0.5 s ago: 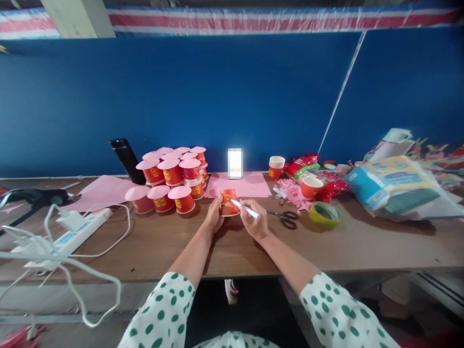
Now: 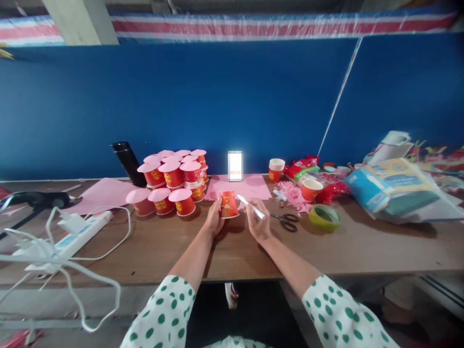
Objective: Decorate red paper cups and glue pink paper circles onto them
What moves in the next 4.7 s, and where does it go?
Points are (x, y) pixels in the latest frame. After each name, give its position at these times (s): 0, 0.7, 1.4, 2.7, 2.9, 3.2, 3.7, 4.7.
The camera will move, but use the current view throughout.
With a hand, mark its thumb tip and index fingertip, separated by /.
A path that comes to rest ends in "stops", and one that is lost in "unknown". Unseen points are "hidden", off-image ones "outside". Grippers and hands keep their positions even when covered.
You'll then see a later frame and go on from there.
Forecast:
red paper cup: (228, 205) (227, 200) (228, 198) stops
right hand: (249, 205)/(244, 204) (242, 208)/(236, 201) (243, 206)/(240, 197) (242, 207)/(239, 197) (239, 210)/(234, 200) (239, 210)/(233, 200) (239, 210)/(234, 200) (241, 207)/(238, 197)

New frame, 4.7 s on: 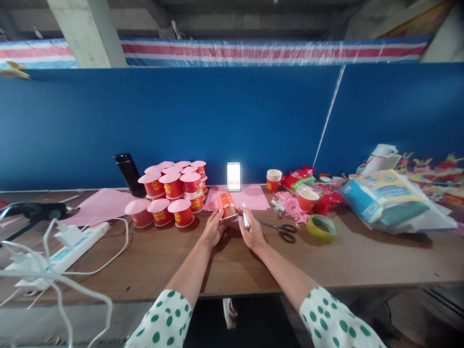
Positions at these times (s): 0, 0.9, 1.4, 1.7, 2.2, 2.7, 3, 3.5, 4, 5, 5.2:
left hand: (224, 209)/(225, 207) (225, 209)/(230, 206) (229, 212)/(229, 206) (230, 212)/(231, 208) (229, 212)/(231, 208) (230, 213)/(231, 208) (229, 213)/(229, 208) (217, 209)/(228, 210) (227, 212)/(229, 208) (233, 214)/(230, 210) (234, 216)/(230, 210)
right hand: (240, 217)/(237, 208) (240, 217)/(237, 208) (241, 217)/(239, 207) (242, 217)/(240, 207) (242, 216)/(239, 207) (242, 217)/(239, 207) (241, 218)/(238, 208) (244, 217)/(241, 206) (249, 214)/(245, 202) (245, 217)/(241, 213) (244, 217)/(239, 212)

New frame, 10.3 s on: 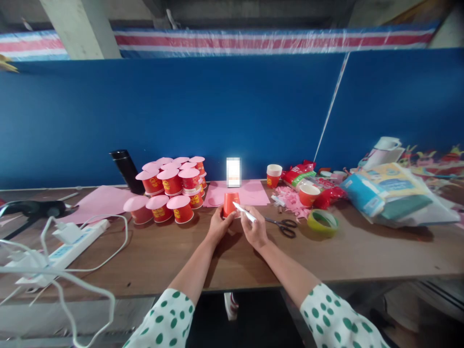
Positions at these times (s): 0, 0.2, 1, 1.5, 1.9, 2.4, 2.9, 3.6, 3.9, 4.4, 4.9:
left hand: (235, 212)/(231, 205) (235, 212)/(231, 205) (235, 212)/(230, 205) (235, 212)/(231, 205) (235, 212)/(231, 205) (235, 212)/(230, 206) (235, 212)/(231, 205) (234, 212)/(230, 206) (232, 211)/(229, 206) (226, 207)/(226, 202) (223, 206)/(221, 204)

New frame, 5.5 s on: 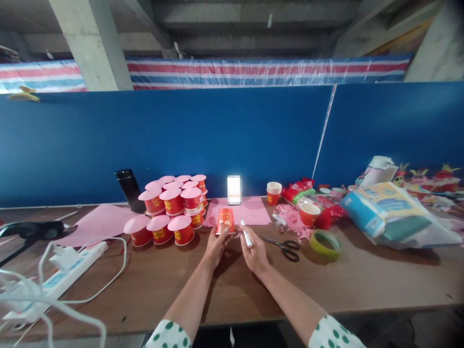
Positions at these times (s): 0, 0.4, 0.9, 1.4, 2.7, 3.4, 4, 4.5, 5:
white marker pen: (246, 234) (248, 232) (245, 234) (244, 235) (243, 235) (251, 218) (252, 223) (248, 228) (246, 229)
left hand: (228, 227)/(225, 224) (227, 227)/(223, 224) (228, 227)/(223, 224) (228, 227)/(224, 225) (226, 228)/(227, 226) (225, 226)/(225, 224) (216, 223)/(223, 223) stops
right hand: (243, 236)/(238, 228) (245, 236)/(240, 227) (243, 238)/(238, 227) (243, 241)/(236, 229) (240, 239)/(236, 230) (248, 216)/(244, 210) (249, 217)/(245, 222) (246, 221)/(243, 229) (243, 224)/(242, 231)

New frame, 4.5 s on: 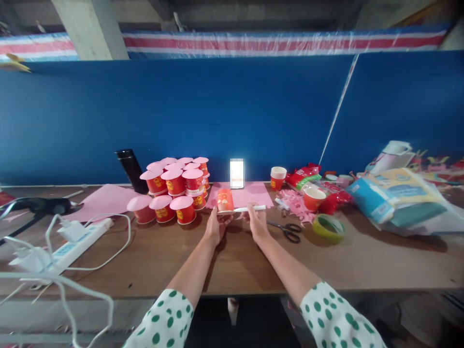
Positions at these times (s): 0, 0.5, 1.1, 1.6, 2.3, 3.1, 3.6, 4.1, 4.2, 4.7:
red paper cup: (225, 202) (227, 202) (227, 202) (227, 202) (227, 202) (227, 203) (227, 203) (227, 203) (228, 203) (227, 192)
white marker pen: (250, 209) (248, 210) (248, 210) (247, 211) (246, 212) (246, 212) (247, 211) (246, 211) (248, 208) (255, 195)
left hand: (217, 205)/(224, 206) (220, 206)/(225, 208) (221, 203)/(226, 206) (224, 205)/(227, 206) (224, 205)/(227, 206) (223, 204)/(226, 206) (222, 204)/(226, 205) (218, 203)/(226, 206) (219, 203)/(227, 206) (221, 191)/(226, 192)
right hand: (248, 202)/(245, 211) (245, 204)/(244, 212) (245, 205)/(244, 212) (244, 205)/(241, 214) (244, 206)/(240, 215) (244, 207)/(240, 214) (245, 206)/(242, 213) (244, 205)/(240, 212) (246, 202)/(241, 209) (248, 193)/(248, 195)

